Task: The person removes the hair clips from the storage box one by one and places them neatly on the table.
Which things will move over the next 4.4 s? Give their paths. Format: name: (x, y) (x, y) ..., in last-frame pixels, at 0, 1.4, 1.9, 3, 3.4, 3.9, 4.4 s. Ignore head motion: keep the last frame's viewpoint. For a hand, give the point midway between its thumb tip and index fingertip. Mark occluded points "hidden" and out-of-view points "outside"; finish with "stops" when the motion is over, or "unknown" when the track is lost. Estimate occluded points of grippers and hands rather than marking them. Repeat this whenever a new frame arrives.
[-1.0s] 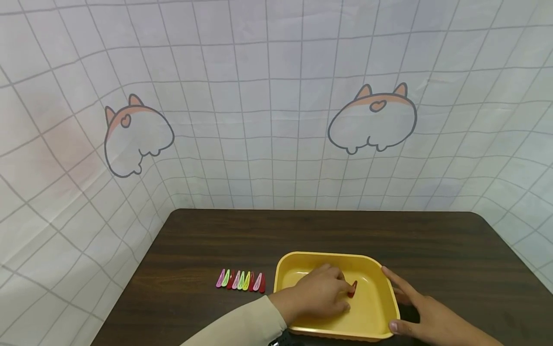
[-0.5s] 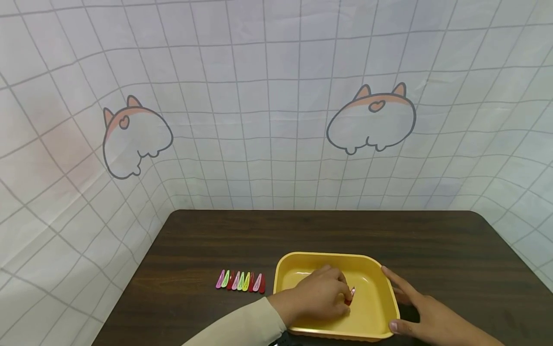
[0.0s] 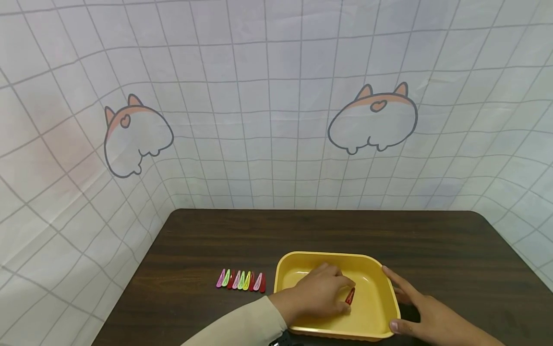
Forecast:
red snap hair clip: (350, 296) (350, 296) (346, 299) (321, 278) (305, 273) (281, 269) (261, 268)
left hand: (349, 293) (351, 293) (345, 297) (323, 278) (307, 271) (283, 266) (265, 265)

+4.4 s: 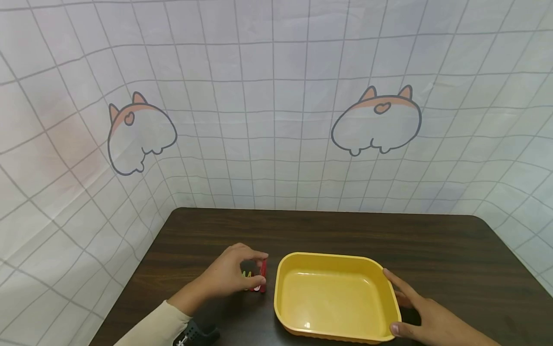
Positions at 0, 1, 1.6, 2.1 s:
red snap hair clip: (263, 268) (228, 272) (216, 273) (216, 276)
left hand: (267, 265) (233, 267) (222, 268) (222, 271)

